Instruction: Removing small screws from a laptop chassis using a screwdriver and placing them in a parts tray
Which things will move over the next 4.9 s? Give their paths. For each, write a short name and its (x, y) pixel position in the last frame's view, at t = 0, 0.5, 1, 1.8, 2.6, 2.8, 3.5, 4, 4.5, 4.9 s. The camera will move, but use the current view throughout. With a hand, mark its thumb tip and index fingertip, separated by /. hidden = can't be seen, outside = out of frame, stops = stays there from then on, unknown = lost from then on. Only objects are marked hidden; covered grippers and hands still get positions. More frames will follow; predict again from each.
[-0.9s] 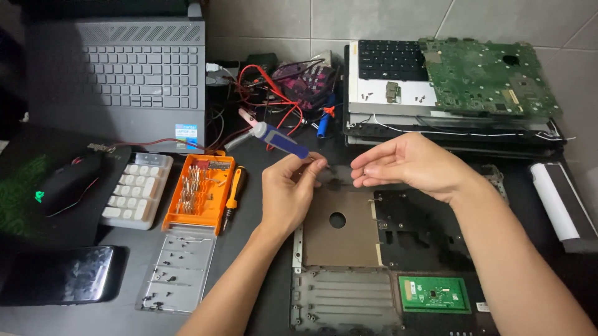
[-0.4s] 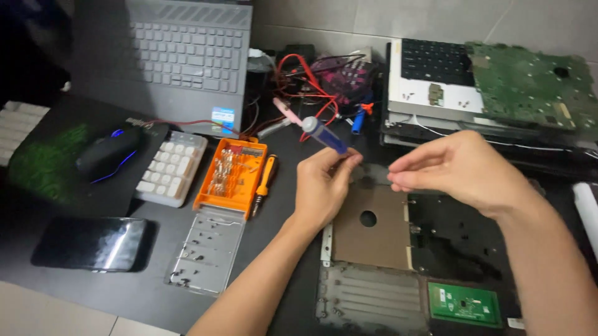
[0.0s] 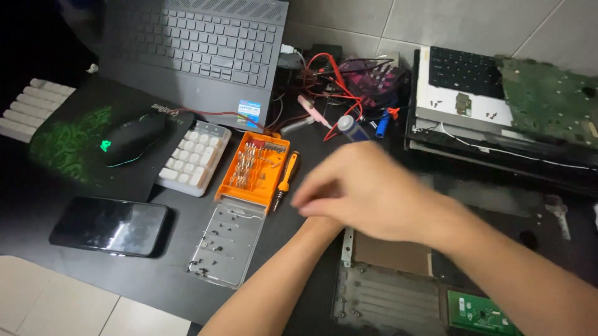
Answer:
blue and white screwdriver: (355, 132) (370, 134) (371, 134) (370, 136) (370, 136) (371, 136) (370, 136) (357, 117) (352, 113) (340, 102)
left hand: (391, 163)/(390, 161) (391, 155)/(389, 156) (386, 155)/(389, 159) (388, 153)/(388, 159) (390, 156)/(389, 160) (390, 155)/(390, 159) (390, 154)/(390, 160) (375, 170)/(378, 142) (377, 146)/(383, 156) (370, 137)/(376, 148)
right hand: (303, 211)/(295, 206) (267, 214)/(257, 220) (263, 217)/(258, 225) (257, 202)/(254, 210) (263, 209)/(252, 219) (264, 209)/(253, 220) (265, 214)/(256, 220) (391, 171)/(309, 159) (581, 142)/(540, 126) (569, 153)/(530, 132)

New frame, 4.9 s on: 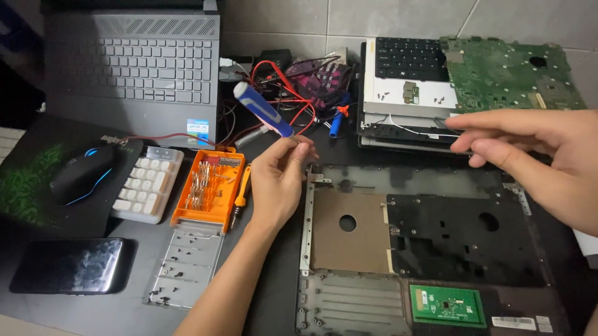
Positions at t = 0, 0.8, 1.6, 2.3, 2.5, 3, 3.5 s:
blue and white screwdriver: (267, 114) (251, 110) (275, 112) (280, 127) (300, 139) (300, 139) (410, 134)
laptop chassis with green touchpad board: (422, 249) (422, 249) (422, 249) (422, 249) (421, 257) (391, 264) (415, 264)
left hand: (304, 145)/(312, 155) (291, 138)/(298, 152) (313, 147)/(318, 160) (324, 152)/(331, 153) (337, 161)/(344, 164) (338, 162)/(345, 163) (434, 177)/(438, 177)
right hand: (485, 138)/(450, 120) (471, 152)/(444, 126) (508, 160)/(480, 124) (510, 235)/(543, 191) (507, 237)/(534, 202) (500, 248)/(504, 218) (540, 212)/(531, 181)

